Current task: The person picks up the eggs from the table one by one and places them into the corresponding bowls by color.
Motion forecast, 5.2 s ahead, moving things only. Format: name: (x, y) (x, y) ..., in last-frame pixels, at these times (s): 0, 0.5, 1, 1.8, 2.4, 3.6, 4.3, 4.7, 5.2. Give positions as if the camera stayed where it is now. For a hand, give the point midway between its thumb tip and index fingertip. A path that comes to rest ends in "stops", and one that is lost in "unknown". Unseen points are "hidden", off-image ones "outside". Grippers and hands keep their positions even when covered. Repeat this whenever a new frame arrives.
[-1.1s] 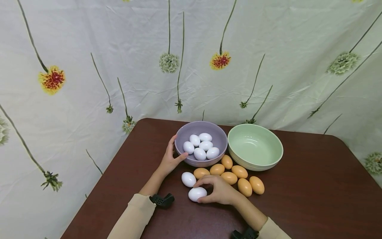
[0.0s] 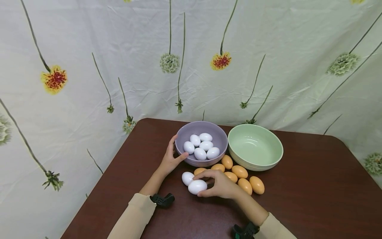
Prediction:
white egg: (198, 187) (199, 174) (200, 160) (198, 153) (197, 155) stops
right hand: (188, 186) (189, 174) (191, 160) (189, 152) (188, 154) (190, 158) (189, 155) (190, 148) (192, 149)

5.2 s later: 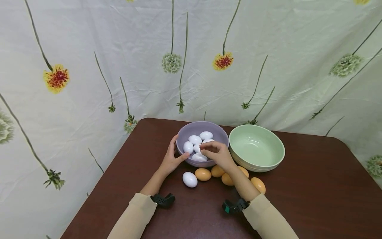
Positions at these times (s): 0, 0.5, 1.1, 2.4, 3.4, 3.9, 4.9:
white egg: (190, 179) (190, 179) (190, 179) (186, 184) (183, 187) (184, 182) (191, 160)
right hand: (193, 149) (193, 157) (185, 170) (178, 182) (175, 187) (176, 182) (183, 161)

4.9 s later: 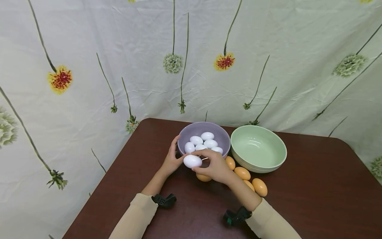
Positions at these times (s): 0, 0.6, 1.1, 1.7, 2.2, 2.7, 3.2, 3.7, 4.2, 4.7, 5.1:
white egg: (192, 161) (199, 152) (203, 148) (205, 150) (205, 149) (205, 152) (205, 155) stops
right hand: (184, 162) (191, 152) (195, 147) (196, 149) (196, 149) (196, 152) (196, 156) (196, 151) (198, 143) (208, 137) (221, 134)

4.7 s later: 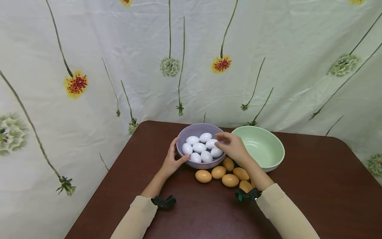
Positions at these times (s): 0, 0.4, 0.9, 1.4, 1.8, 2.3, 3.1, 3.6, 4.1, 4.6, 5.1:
right hand: (207, 139) (220, 136) (243, 142) (261, 146) (277, 149) (278, 153) (274, 154) stops

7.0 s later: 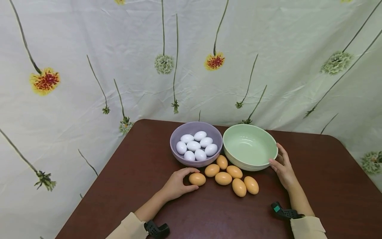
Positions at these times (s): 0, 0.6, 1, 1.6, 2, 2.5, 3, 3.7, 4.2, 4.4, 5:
brown egg: (198, 179) (210, 173) (218, 167) (229, 153) (236, 146) (247, 138) (257, 135) (263, 141) (261, 146) (261, 147) (261, 151)
left hand: (191, 179) (204, 173) (212, 167) (221, 154) (228, 147) (240, 139) (249, 136) (255, 143) (252, 148) (251, 149) (251, 152)

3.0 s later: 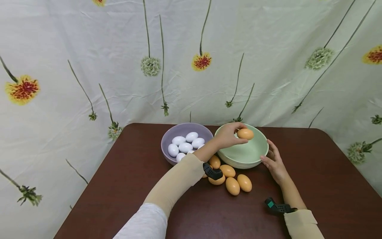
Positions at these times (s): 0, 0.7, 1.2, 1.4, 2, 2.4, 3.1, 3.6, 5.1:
brown egg: (245, 134) (252, 139) (251, 144) (250, 145) (250, 149) (250, 148) (243, 144) stops
left hand: (240, 135) (246, 141) (244, 145) (243, 147) (242, 149) (244, 148) (243, 138) (242, 140) (221, 170)

